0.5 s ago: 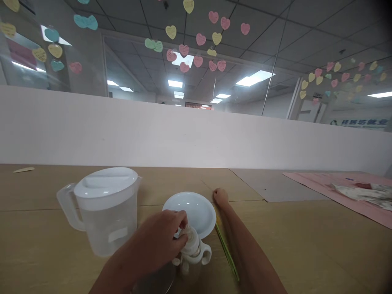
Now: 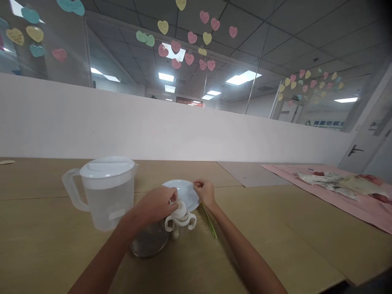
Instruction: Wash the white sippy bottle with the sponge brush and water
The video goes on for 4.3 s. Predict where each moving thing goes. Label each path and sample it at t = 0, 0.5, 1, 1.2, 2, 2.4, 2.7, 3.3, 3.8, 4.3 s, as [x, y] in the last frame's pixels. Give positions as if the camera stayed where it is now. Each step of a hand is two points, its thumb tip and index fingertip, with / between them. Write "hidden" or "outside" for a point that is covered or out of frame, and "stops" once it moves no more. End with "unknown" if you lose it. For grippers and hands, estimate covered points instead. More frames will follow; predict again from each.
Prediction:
white screw collar ring: [180, 210] [177, 202] [176, 179] [162, 170] [174, 188] [175, 186] [182, 180] [188, 197] [181, 199] [181, 199]
clear silicone nipple: [176, 202] [175, 191] [170, 171] [154, 166] [165, 172] [171, 175] [150, 173] [167, 191] [173, 203] [173, 203]
clear bottle straw: hidden hidden [182, 201] [185, 179] [180, 190] [175, 201] stops
translucent plastic water pitcher: [109, 194] [109, 194] [109, 194] [109, 194] [109, 194] [109, 194] [109, 194] [109, 194] [109, 194] [123, 190]
left hand: [175, 203]/[174, 206] [175, 196]/[176, 196] [170, 176]/[169, 176] [156, 168]/[155, 170] [172, 179]/[168, 182] [173, 177]/[167, 180] [156, 170]/[149, 178] [167, 193]/[167, 194] [80, 164]/[71, 172] [118, 163]/[111, 158]
right hand: [197, 186]/[194, 183] [180, 183]/[173, 185] [177, 192]/[176, 194] [185, 186]/[185, 191] [173, 171]/[161, 174] [177, 173]/[165, 169] [185, 169]/[170, 167] [190, 199]/[185, 196] [206, 184]/[202, 183] [214, 200]/[210, 199]

